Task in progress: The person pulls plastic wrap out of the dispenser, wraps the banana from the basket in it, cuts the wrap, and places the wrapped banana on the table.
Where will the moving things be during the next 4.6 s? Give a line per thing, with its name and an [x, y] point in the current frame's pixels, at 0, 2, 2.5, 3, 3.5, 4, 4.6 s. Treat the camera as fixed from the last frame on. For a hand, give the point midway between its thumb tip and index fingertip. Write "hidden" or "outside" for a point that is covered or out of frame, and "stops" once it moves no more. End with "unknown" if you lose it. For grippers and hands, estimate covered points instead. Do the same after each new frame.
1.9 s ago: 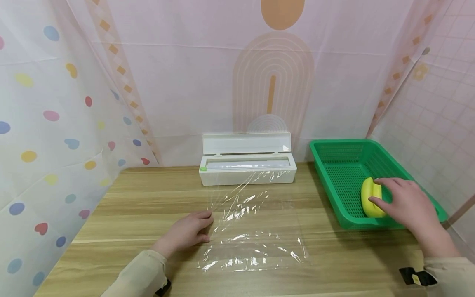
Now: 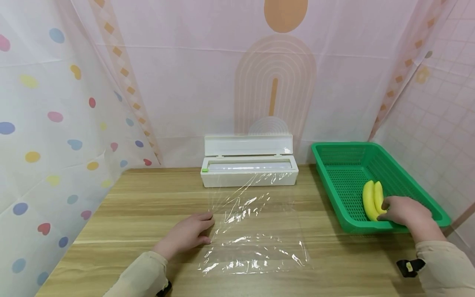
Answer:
yellow banana bunch: hidden hidden hidden [369, 183] [362, 173] [348, 168] [324, 171]

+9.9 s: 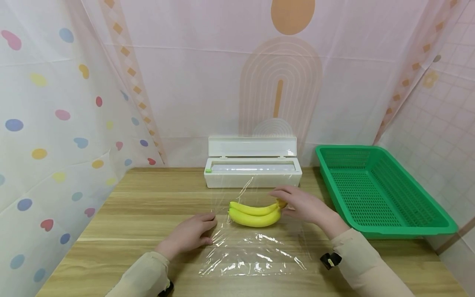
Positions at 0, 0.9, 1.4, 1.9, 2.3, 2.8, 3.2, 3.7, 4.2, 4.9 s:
left hand: [205, 230] [199, 227] [192, 232] [191, 242] [193, 250] [192, 262] [190, 273] [192, 273] [192, 275] [190, 268]
right hand: [264, 202] [280, 211] [289, 217] [298, 224] [302, 232] [305, 254] [303, 268] [302, 271] [302, 271] [300, 267]

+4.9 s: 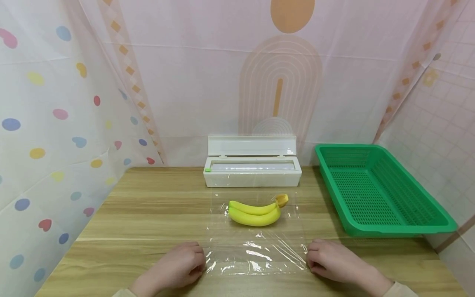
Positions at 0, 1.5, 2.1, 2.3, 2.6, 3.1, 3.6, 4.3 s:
clear plastic wrap sheet: [255, 229] [255, 228] [255, 223] [255, 220] [255, 216] [254, 211] [254, 209] [253, 207]
left hand: [190, 268] [189, 253] [188, 241] [187, 236] [186, 232] [187, 225] [187, 220] [187, 212]
right hand: [300, 266] [302, 251] [305, 236] [305, 230] [304, 224] [301, 215] [298, 209] [293, 199]

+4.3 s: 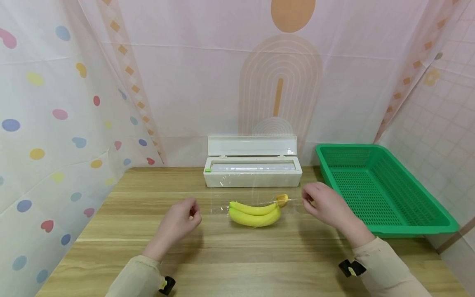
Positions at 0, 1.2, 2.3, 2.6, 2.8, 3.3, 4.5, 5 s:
left hand: [187, 213] [188, 208] [193, 207] [195, 208] [196, 209] [197, 210] [200, 199] [221, 215]
right hand: [294, 200] [288, 192] [286, 195] [285, 195] [286, 196] [286, 196] [276, 203] [266, 213]

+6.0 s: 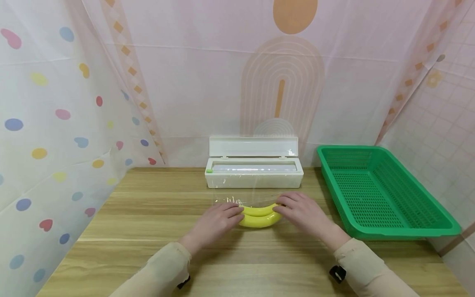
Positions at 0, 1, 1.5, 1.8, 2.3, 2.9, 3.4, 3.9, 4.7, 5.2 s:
yellow banana bunch: [258, 216] [260, 213] [260, 210] [260, 208] [258, 205] [258, 202] stops
clear plastic wrap sheet: [256, 205] [257, 200] [257, 197] [257, 196] [257, 194] stops
left hand: [228, 217] [230, 212] [232, 205] [231, 202] [230, 197] [229, 192] [228, 190] [228, 190] [222, 187] [219, 182]
right hand: [268, 209] [268, 197] [268, 191] [266, 189] [265, 186] [264, 184] stops

